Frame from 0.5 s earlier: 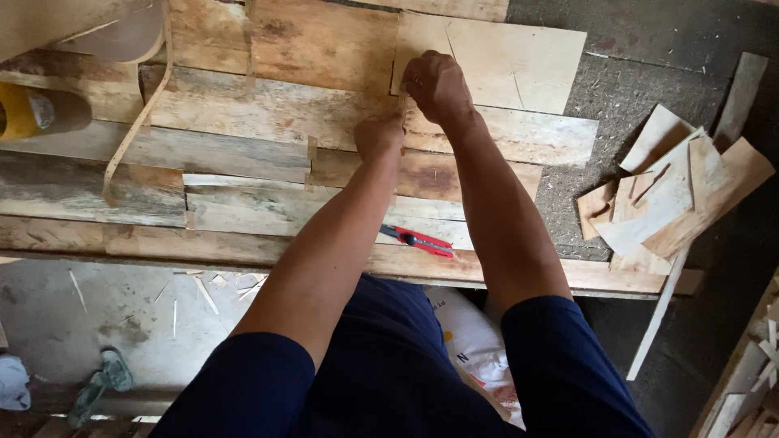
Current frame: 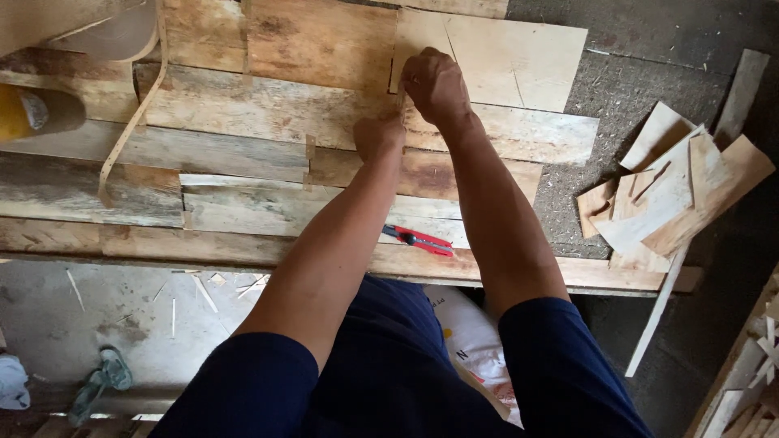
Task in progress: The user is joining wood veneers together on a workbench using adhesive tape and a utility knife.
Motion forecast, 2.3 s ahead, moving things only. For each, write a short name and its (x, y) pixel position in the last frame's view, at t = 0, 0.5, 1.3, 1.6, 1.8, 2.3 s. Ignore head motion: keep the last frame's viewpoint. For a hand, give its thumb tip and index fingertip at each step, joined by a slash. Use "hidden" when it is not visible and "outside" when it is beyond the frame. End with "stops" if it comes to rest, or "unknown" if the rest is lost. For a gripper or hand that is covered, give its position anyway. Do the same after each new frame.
short strip of brown adhesive tape: (403, 105) (404, 108) (401, 120) stops
left hand: (400, 111)/(400, 125) (398, 118)/(398, 135) (379, 119)/(387, 137) (377, 123)/(391, 133) (383, 126)/(394, 138) (374, 128)/(386, 131)
right hand: (404, 73)/(406, 82) (409, 72)/(418, 73) (409, 106)/(415, 83) (402, 115)/(412, 85) (398, 99)/(417, 86) (416, 98)/(412, 89)

